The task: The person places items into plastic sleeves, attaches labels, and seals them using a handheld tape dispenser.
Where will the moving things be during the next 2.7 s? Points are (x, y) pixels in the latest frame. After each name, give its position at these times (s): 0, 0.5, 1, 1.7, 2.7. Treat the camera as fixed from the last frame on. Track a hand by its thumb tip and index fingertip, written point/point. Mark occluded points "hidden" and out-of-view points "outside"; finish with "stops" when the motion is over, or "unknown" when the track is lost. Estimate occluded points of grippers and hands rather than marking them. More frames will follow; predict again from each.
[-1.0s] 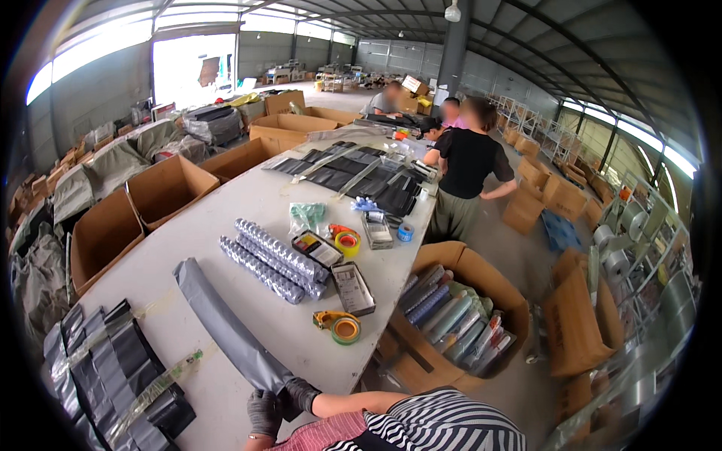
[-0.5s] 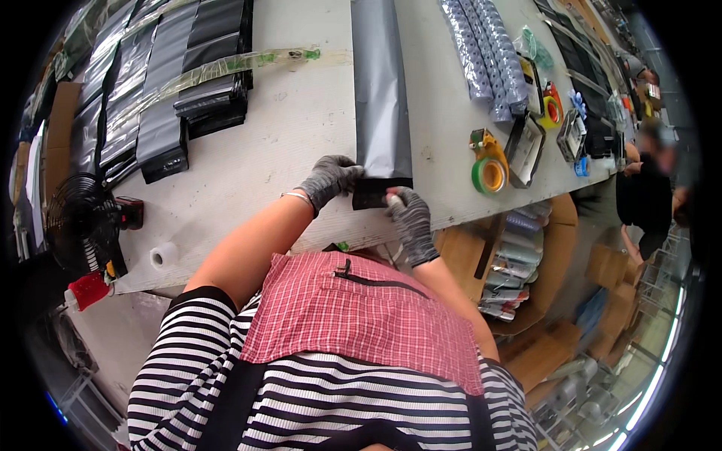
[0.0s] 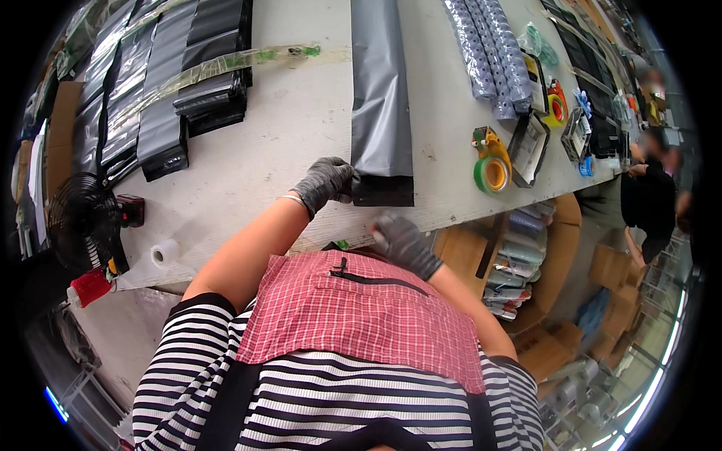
long gray plastic mailing sleeve: (380, 87) (378, 90) (378, 85) (365, 94) (361, 104)
left hand: (357, 170)/(358, 177) (354, 171)/(354, 178) (357, 107)/(388, 101) (328, 167)/(328, 170) (371, 122)/(372, 80)
right hand: (377, 228)/(378, 222) (373, 219)/(375, 210) (439, 207)/(437, 190) (396, 128)/(398, 129) (507, 145)/(510, 140)

